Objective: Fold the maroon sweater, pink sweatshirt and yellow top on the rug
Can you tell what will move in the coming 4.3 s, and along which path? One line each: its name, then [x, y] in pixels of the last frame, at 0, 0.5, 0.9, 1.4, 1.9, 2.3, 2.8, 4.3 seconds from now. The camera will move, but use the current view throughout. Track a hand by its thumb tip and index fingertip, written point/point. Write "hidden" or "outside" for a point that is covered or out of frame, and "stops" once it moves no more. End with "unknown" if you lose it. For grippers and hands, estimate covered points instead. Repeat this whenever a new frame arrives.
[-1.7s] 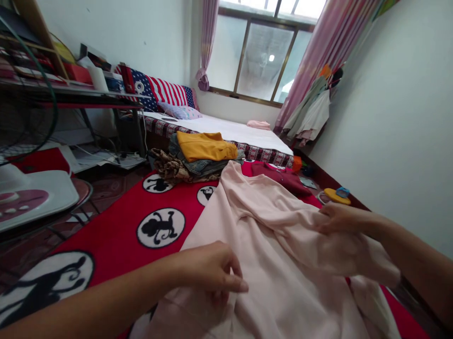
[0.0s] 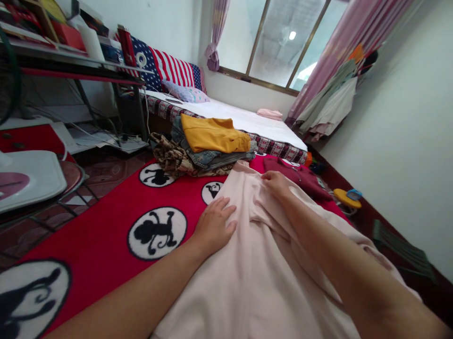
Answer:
pink sweatshirt: [273, 254] [272, 253] [272, 252] [288, 272] [307, 300] [289, 294] hidden [275, 251]
left hand: [234, 221]/[237, 208] [234, 220]/[237, 210] [234, 220]/[237, 210] [228, 215]/[232, 208] [222, 268]/[228, 264] [253, 257]/[258, 238] [255, 251]/[252, 226] [251, 175]/[251, 161]

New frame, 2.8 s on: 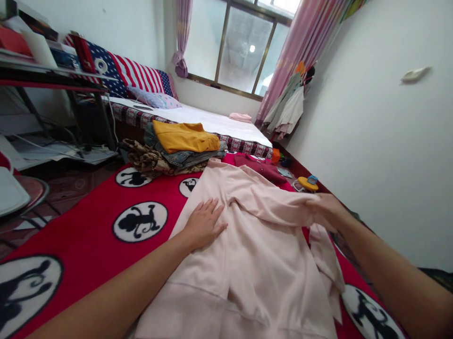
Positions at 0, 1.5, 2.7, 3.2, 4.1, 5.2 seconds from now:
pink sweatshirt: hidden [245, 226] [247, 233] [241, 222] [239, 227] [244, 238]
left hand: [226, 224]/[224, 207] [221, 168]/[221, 157] [210, 193]/[207, 185] [205, 192]/[204, 184] [204, 193]/[205, 185] [213, 186]/[208, 172]

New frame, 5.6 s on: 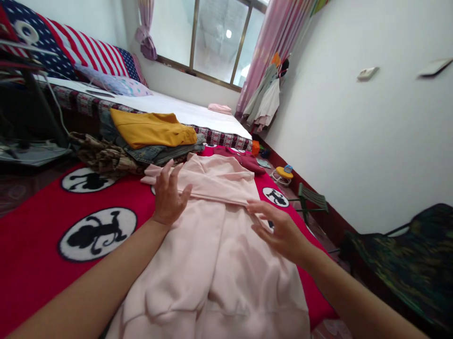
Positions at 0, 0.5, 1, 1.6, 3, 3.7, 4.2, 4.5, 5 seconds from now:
pink sweatshirt: [219, 235] [218, 240] [213, 243] [204, 233] [206, 240] [203, 255] [200, 241] [193, 239] [204, 237]
left hand: [191, 184]/[184, 165] [200, 198]/[204, 182] [202, 170]/[204, 172] [176, 171]/[178, 175] [217, 212]/[219, 212] [212, 230]/[218, 235] [189, 200]/[193, 195] [170, 162]/[162, 165] [197, 209]/[198, 213]
right hand: [254, 226]/[245, 209] [284, 291]/[286, 261] [277, 276]/[270, 242] [227, 284]/[222, 272] [218, 207]/[216, 192] [223, 274]/[214, 279] [207, 211]/[212, 193] [198, 218]/[202, 198] [253, 193]/[240, 193]

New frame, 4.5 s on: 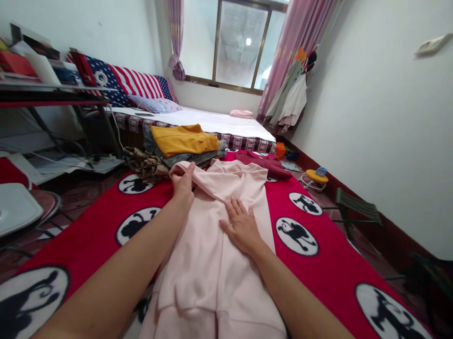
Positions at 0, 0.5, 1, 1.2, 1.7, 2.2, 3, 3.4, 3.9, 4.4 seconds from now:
pink sweatshirt: [216, 240] [226, 239] [227, 234] [226, 238] [231, 234] [230, 223] [234, 225] [234, 228] [232, 224] [232, 229]
left hand: [196, 167]/[189, 171] [219, 211]/[221, 215] [214, 232]/[218, 237] [203, 255]/[210, 257] [249, 237]/[252, 217] [253, 250]/[259, 229] [224, 202]/[230, 193] [222, 201]/[228, 201] [222, 208]/[227, 195] [223, 207]/[227, 194]
right hand: [220, 220]/[225, 201] [277, 198]/[263, 198] [246, 222]/[243, 205] [249, 239]/[239, 224] [260, 223]/[255, 224] [262, 170]/[265, 173] [255, 179]/[260, 181] [257, 182]/[259, 176] [223, 168]/[219, 167] [212, 177]/[215, 171]

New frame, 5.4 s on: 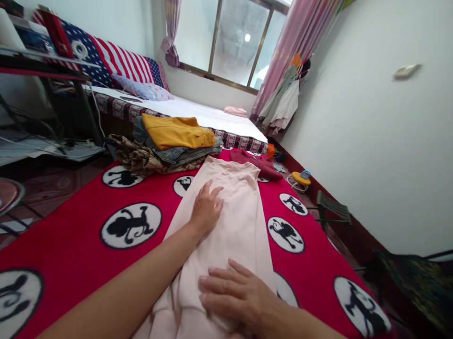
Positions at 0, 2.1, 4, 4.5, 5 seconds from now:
pink sweatshirt: [226, 235] [222, 237] [225, 230] [236, 205] [232, 184]
left hand: [220, 200]/[223, 189] [141, 310]/[176, 267] unknown
right hand: outside/[196, 306] [281, 325]/[249, 294] [251, 296]/[234, 258] [264, 209]/[260, 199] [252, 193]/[259, 188]

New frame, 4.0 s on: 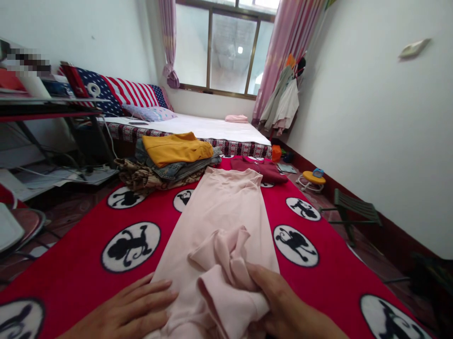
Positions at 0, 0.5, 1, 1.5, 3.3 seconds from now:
pink sweatshirt: [223, 245] [229, 218] [233, 193] [232, 194] [227, 233]
right hand: [254, 323]/[234, 276] [260, 219]/[255, 209] [254, 200]/[262, 194] [251, 201]/[261, 189] [258, 218]/[258, 210]

